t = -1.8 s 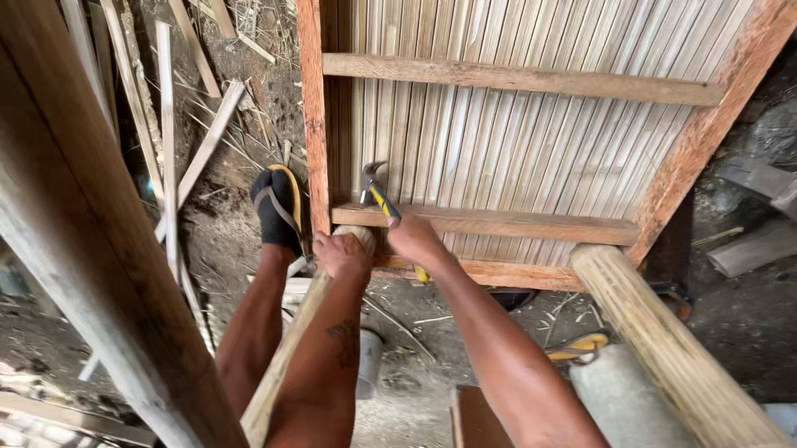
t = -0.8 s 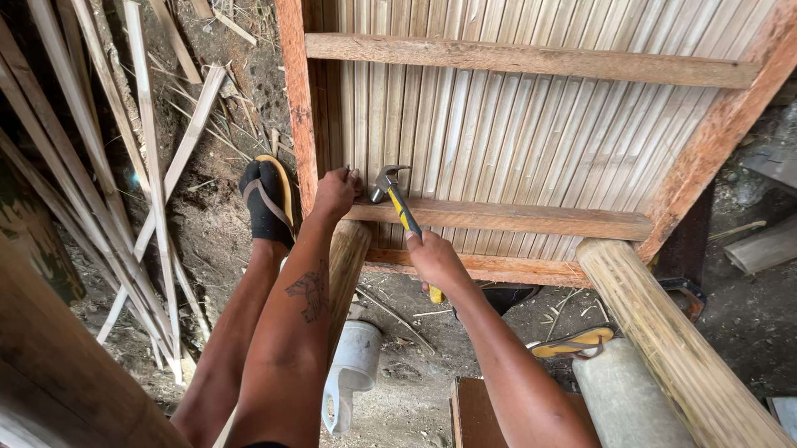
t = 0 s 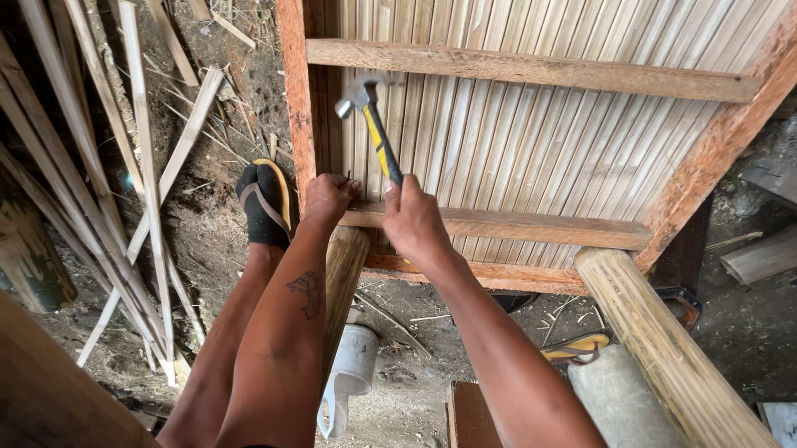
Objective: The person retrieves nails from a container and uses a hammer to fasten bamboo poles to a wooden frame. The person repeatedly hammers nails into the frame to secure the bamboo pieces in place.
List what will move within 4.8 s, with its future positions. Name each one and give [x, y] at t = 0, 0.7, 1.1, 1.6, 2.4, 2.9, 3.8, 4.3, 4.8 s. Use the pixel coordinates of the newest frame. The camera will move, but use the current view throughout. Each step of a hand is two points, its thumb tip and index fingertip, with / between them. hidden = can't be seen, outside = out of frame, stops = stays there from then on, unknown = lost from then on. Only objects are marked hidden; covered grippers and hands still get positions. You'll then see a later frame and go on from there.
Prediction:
claw hammer with yellow and black handle: [380, 143] [464, 39] [449, 35] [582, 27] [460, 48] [363, 209] outside outside outside
left hand: [356, 181]/[349, 187] [342, 192]/[342, 188] [366, 272]/[321, 256] [369, 269]/[312, 243] [371, 273]/[316, 248] [372, 276]/[316, 250] outside outside [359, 387]/[359, 376]
right hand: [389, 186]/[394, 199] [440, 127]/[427, 146] [446, 123]/[427, 138] [515, 116]/[482, 100] [432, 141]/[420, 164] [370, 205]/[378, 220] outside outside outside

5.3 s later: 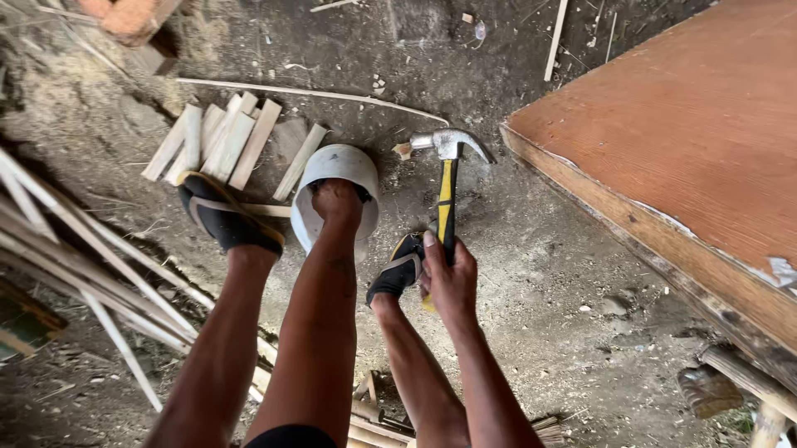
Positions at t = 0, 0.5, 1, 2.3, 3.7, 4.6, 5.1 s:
claw hammer with yellow and black handle: [446, 202] [422, 207] [426, 209] hidden hidden hidden hidden
left hand: [351, 198]/[340, 186] [347, 194]/[338, 187] [345, 207]/[334, 210] unknown
right hand: [424, 240]/[423, 253] [408, 243]/[408, 256] [412, 242]/[414, 258] unknown

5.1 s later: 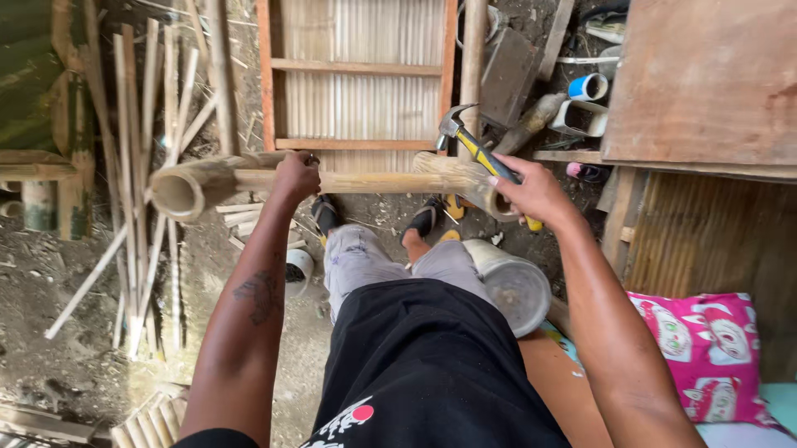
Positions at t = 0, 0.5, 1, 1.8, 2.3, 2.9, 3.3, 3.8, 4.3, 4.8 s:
claw hammer with yellow and black handle: [481, 156] [512, 136] [526, 86] [510, 93] [510, 94] [456, 103] [409, 143] [433, 117] [438, 113] [425, 99]
small bunch of nails: [311, 159] [372, 158] [418, 128] [449, 89] [445, 96] [408, 131] [395, 144] [408, 152] [416, 141] [415, 143]
left hand: [314, 163]/[316, 163] [375, 148]/[378, 155] [423, 120]/[426, 128] [447, 88]/[449, 95] [441, 87]/[446, 94] [400, 123]/[396, 133] [389, 138]/[397, 140] [411, 147]/[409, 152] [420, 140]/[418, 141] [419, 143]/[417, 145]
right hand: [493, 181]/[493, 153] [524, 165]/[522, 150] [543, 110]/[537, 103] [517, 102]/[515, 103] [513, 99]/[512, 96] [474, 109]/[468, 107] [425, 142]/[418, 143] [444, 122]/[436, 115] [445, 118]/[450, 123] [432, 103]/[436, 110]

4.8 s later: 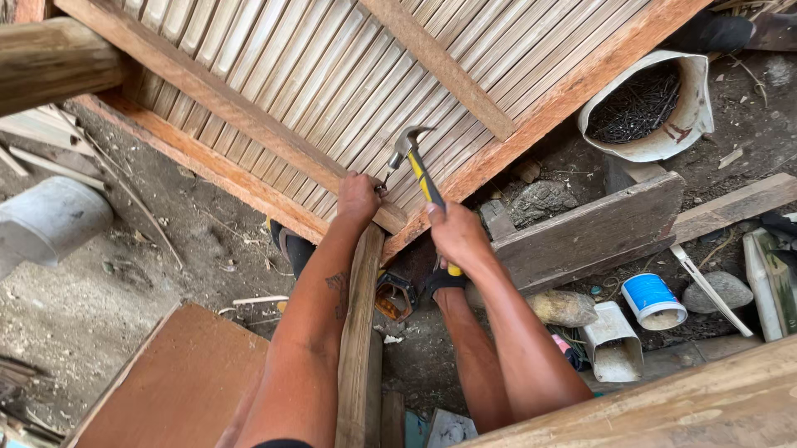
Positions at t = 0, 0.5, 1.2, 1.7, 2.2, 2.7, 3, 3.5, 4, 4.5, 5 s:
claw hammer with yellow and black handle: [426, 184] [490, 131] [498, 101] [501, 139] [406, 210] [459, 169] [434, 213] [453, 221] [452, 214] [466, 174] [451, 198]
small bunch of nails: [379, 187] hidden hidden hidden hidden hidden hidden [393, 184] [397, 197] [397, 196] hidden
steel nail: [385, 179] [378, 194] [378, 194] [378, 194] hidden hidden hidden hidden hidden hidden hidden
steel nail: hidden hidden hidden hidden hidden hidden hidden [396, 179] [400, 191] [398, 189] [398, 199]
left hand: [383, 194]/[380, 190] [380, 244]/[341, 239] [381, 264]/[342, 258] [381, 262]/[342, 258] [381, 261]/[333, 248] [378, 267]/[341, 262] [380, 258]/[340, 253] [396, 188]/[393, 186] [404, 203]/[399, 198] [404, 197]/[398, 192] [399, 204]/[395, 198]
right hand: [427, 213]/[427, 219] [462, 185]/[454, 195] [469, 164]/[459, 186] [453, 181]/[448, 204] [421, 218]/[423, 241] [441, 214]/[436, 230] [428, 228]/[421, 249] [456, 243]/[451, 263] [453, 236]/[449, 258] [454, 210]/[449, 231] [451, 222]/[448, 243]

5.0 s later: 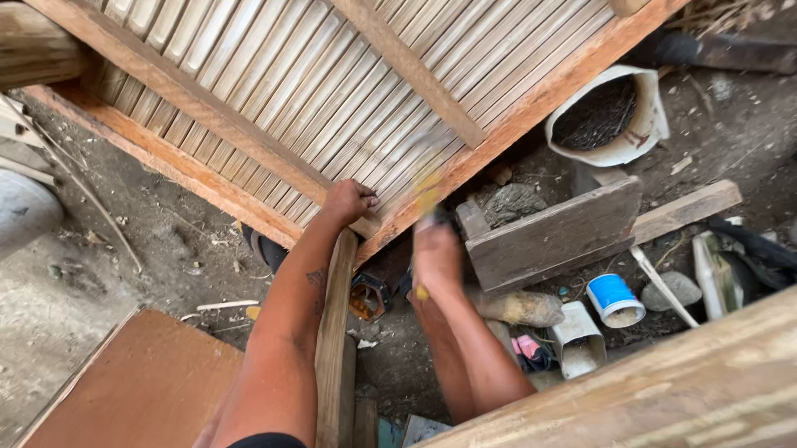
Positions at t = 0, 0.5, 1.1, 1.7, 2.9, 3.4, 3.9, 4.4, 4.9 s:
claw hammer with yellow and black handle: [427, 193] [416, 219] [571, 118] [390, 225] [388, 234] [673, 415] hidden outside outside
small bunch of nails: hidden hidden hidden hidden hidden [324, 255] hidden outside outside
left hand: [375, 202]/[370, 196] [349, 277]/[300, 244] [351, 277]/[304, 249] [350, 275]/[309, 248] [349, 280]/[305, 258] [326, 266]/[340, 247] unknown
right hand: [427, 216]/[424, 238] [424, 229]/[423, 250] [473, 189]/[458, 204] [402, 236]/[403, 258] [395, 255]/[394, 276] [634, 423]/[577, 418] unknown

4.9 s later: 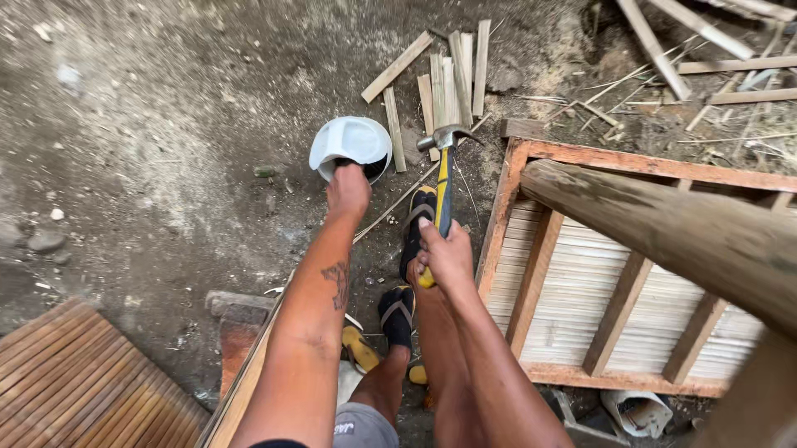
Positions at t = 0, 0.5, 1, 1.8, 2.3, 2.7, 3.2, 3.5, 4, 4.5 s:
claw hammer with yellow and black handle: [443, 193] [420, 128] [422, 180] hidden hidden hidden hidden hidden hidden outside
small bunch of nails: [368, 236] [359, 212] [351, 193] hidden hidden hidden outside outside outside outside
left hand: [366, 184]/[365, 182] [367, 146]/[367, 138] [352, 200]/[350, 195] unknown
right hand: [425, 223]/[431, 234] [402, 149]/[407, 157] [405, 211]/[413, 221] unknown

